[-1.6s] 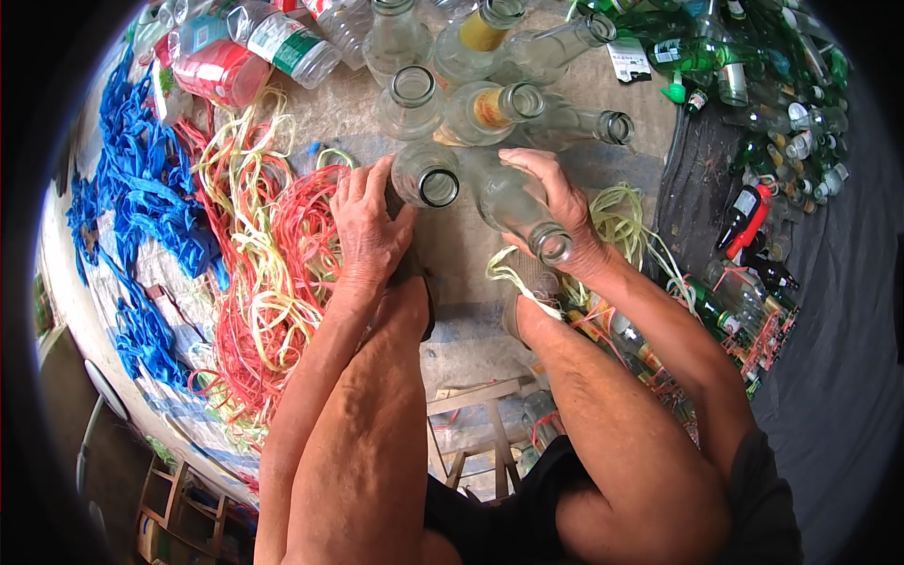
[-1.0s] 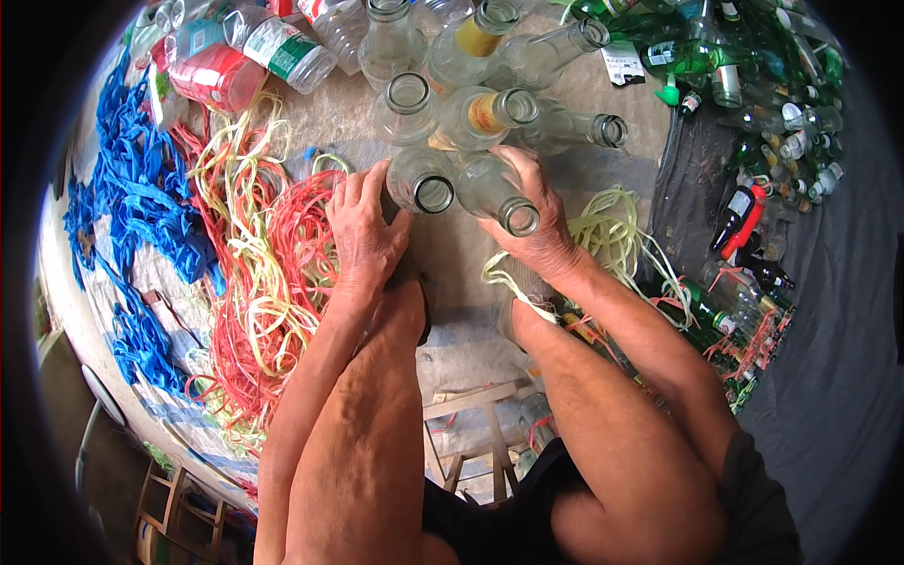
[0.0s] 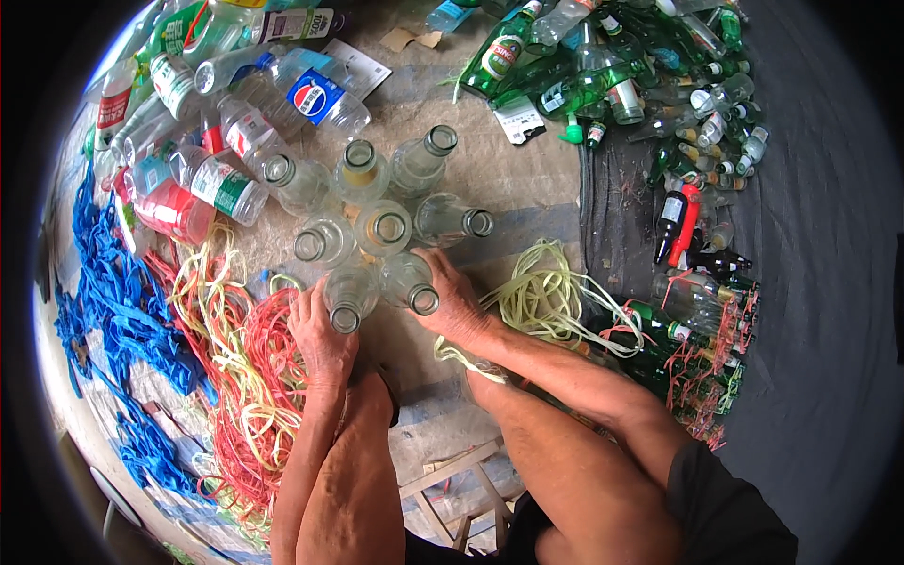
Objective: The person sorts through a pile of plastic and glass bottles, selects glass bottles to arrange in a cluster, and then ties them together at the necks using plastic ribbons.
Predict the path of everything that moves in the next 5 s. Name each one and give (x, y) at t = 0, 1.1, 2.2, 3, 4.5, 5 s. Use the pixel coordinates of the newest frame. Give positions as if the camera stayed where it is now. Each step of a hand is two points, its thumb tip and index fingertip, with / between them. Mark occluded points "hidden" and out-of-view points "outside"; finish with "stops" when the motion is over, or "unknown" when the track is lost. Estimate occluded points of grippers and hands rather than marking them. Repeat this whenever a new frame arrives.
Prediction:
green glass bottle: (576, 93) (584, 92) (483, 24) (462, 40) stops
clear glass bottle: (593, 51) (593, 51) (593, 51) (590, 52) (573, 99) (539, 169)
left hand: (343, 317)/(325, 278) (345, 326)/(320, 288) (347, 326)/(324, 308) (351, 320)/(326, 296) (352, 312)/(331, 290) (342, 321)/(317, 292)
right hand: (410, 294)/(415, 252) (588, 109)/(622, 109) outside (559, 74)/(583, 68) (568, 110)/(573, 123) (540, 201)/(532, 190)

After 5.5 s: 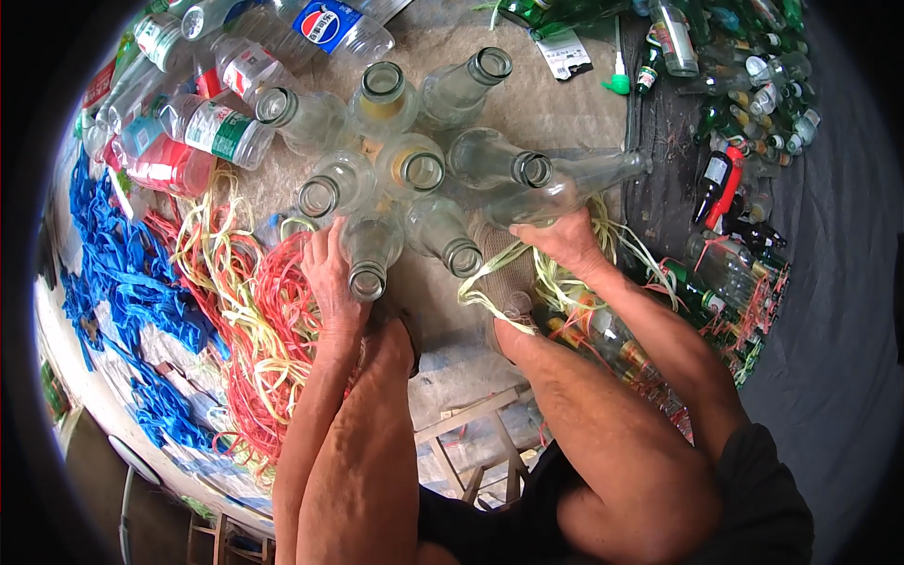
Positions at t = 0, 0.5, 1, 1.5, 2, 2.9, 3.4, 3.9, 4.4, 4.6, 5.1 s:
clear glass bottle: (558, 191) (527, 212) (509, 222) (508, 220) (504, 218) (517, 220) stops
plastic bottle with orange label: outside outside outside outside outside outside outside outside outside outside (640, 0)
left hand: (368, 256)/(344, 218) (371, 252)/(344, 223) (371, 258)/(345, 226) (370, 257)/(344, 226) (364, 262)/(340, 221) (365, 262)/(339, 240) (356, 267)/(344, 237) (366, 267)/(344, 251) (370, 264)/(351, 252) stops
right hand: (514, 229)/(537, 183) (481, 230)/(508, 180) (480, 229)/(491, 186) (479, 225)/(486, 187) (471, 223)/(479, 185) (609, 83)/(621, 79) outside outside outside (617, 20)/(650, 9) (622, 23)/(648, 29)

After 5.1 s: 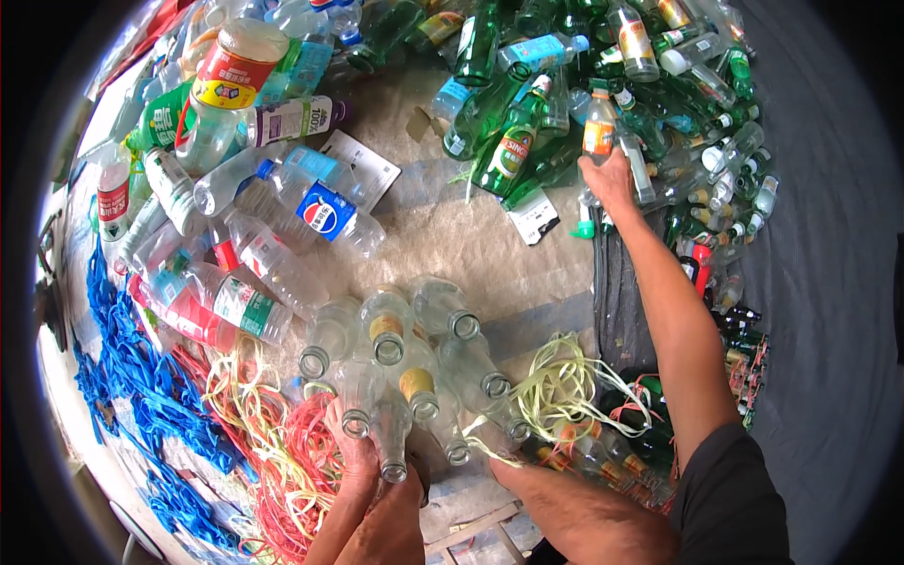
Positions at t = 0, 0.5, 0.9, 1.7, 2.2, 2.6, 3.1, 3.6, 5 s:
clear glass bottle with gold neck foil and label: (634, 42) (630, 40) (634, 40) (636, 35) (671, 90) (620, 235) (584, 261) (583, 274) (580, 280)
pale yellow-green plastic ribbon: (559, 387) (559, 387) (559, 387) (559, 387) (559, 387) (559, 387) (559, 387) (559, 387) (547, 409)
left hand: (376, 416)/(362, 402) (376, 414)/(362, 401) (377, 426)/(362, 411) (374, 437)/(361, 420) (374, 441)/(361, 423) (375, 407)/(365, 387) (379, 406)/(358, 387) (377, 407)/(355, 373) (373, 456)/(355, 432)
right hand: (585, 161)/(609, 157) (634, 32)/(645, 34) (633, 63)/(660, 50) (627, 54)/(657, 47) (663, 102)/(663, 100) (580, 270)/(589, 244) (545, 280)/(570, 255) (545, 287)/(560, 265) (545, 412)/(545, 413)

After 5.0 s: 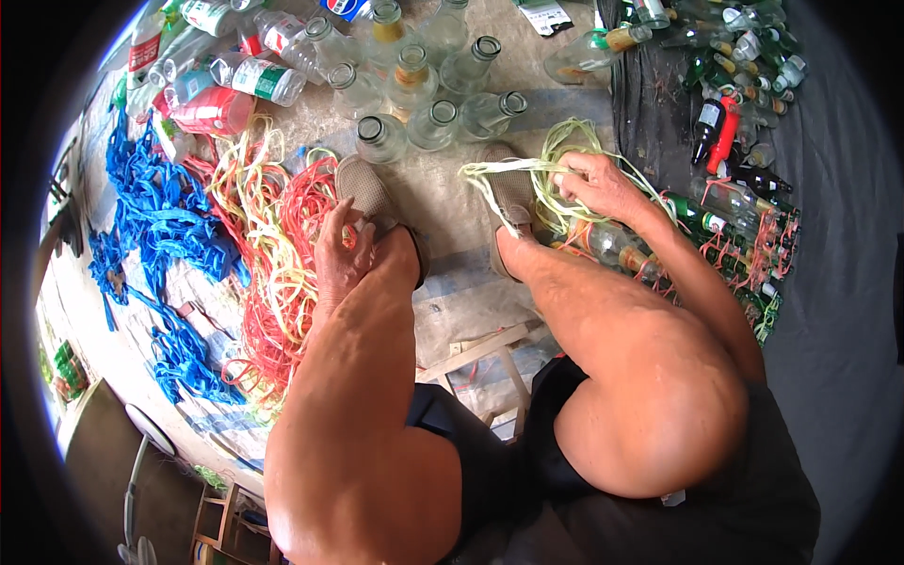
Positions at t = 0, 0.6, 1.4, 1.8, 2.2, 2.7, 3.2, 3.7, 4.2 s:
pale yellow-green plastic ribbon: (559, 172) (574, 197) (565, 177) (578, 186) (655, 227) (651, 237) (513, 140) outside (399, 4)
left hand: (368, 227)/(351, 198) (409, 231)/(391, 161) (412, 229)/(391, 230) (305, 221)/(309, 203) (202, 258)/(214, 214) (203, 347)/(202, 296) (215, 209)/(221, 186) (226, 63)/(228, 66) (274, 58)/(270, 62)
right hand: (558, 179)/(558, 186) (591, 216)/(576, 226) (618, 175)/(602, 185) (668, 198)/(651, 211) (725, 232)/(707, 241) (734, 233)/(720, 237) (695, 178)/(690, 181) (609, 26)/(611, 41) outside/(513, 11)

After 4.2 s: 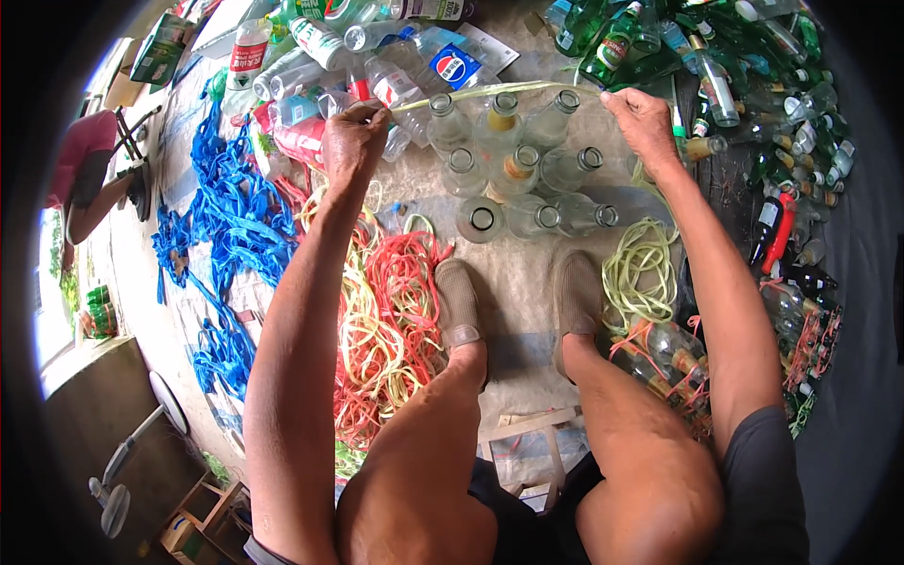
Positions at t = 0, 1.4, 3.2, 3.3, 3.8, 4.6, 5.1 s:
pale yellow-green plastic ribbon: (508, 86) (631, 270) (647, 264) stops
left hand: (386, 111)/(380, 113) (432, 203)/(429, 209) (478, 259)/(479, 273) (477, 258)/(479, 272) (484, 256)/(488, 260) (496, 246)/(502, 244) (502, 242)/(511, 248)
right hand: (603, 95)/(608, 108) (578, 156)/(579, 153) (552, 238)/(558, 233) (552, 237)/(558, 233) (549, 240)/(555, 230) (545, 232)/(550, 221) (548, 231)/(553, 218)

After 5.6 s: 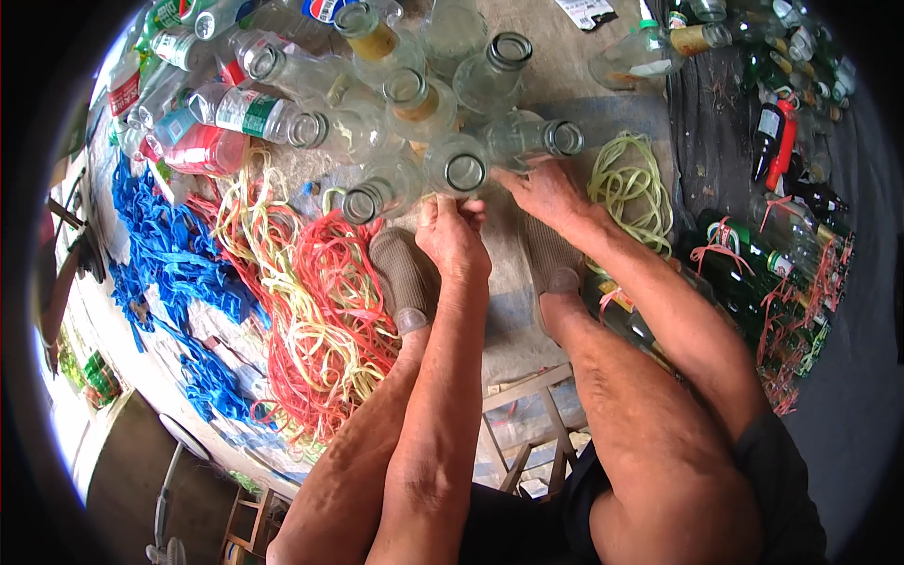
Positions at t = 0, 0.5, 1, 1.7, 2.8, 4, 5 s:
pale yellow-green plastic ribbon: (629, 188) (629, 185) (628, 189) (624, 188) (617, 229) (612, 225) (631, 190)
left hand: (445, 190)/(453, 193) (449, 194)/(451, 183) (457, 192)/(465, 188) (496, 188)/(512, 189) (496, 189)/(512, 187) (516, 171)/(530, 170) (533, 170)/(521, 162)
right hand: (493, 175)/(502, 158) (497, 164)/(503, 153) (513, 183)/(529, 184) (515, 204)/(504, 208) (569, 166)/(588, 168) (550, 163)/(542, 175) (561, 147)/(561, 158)

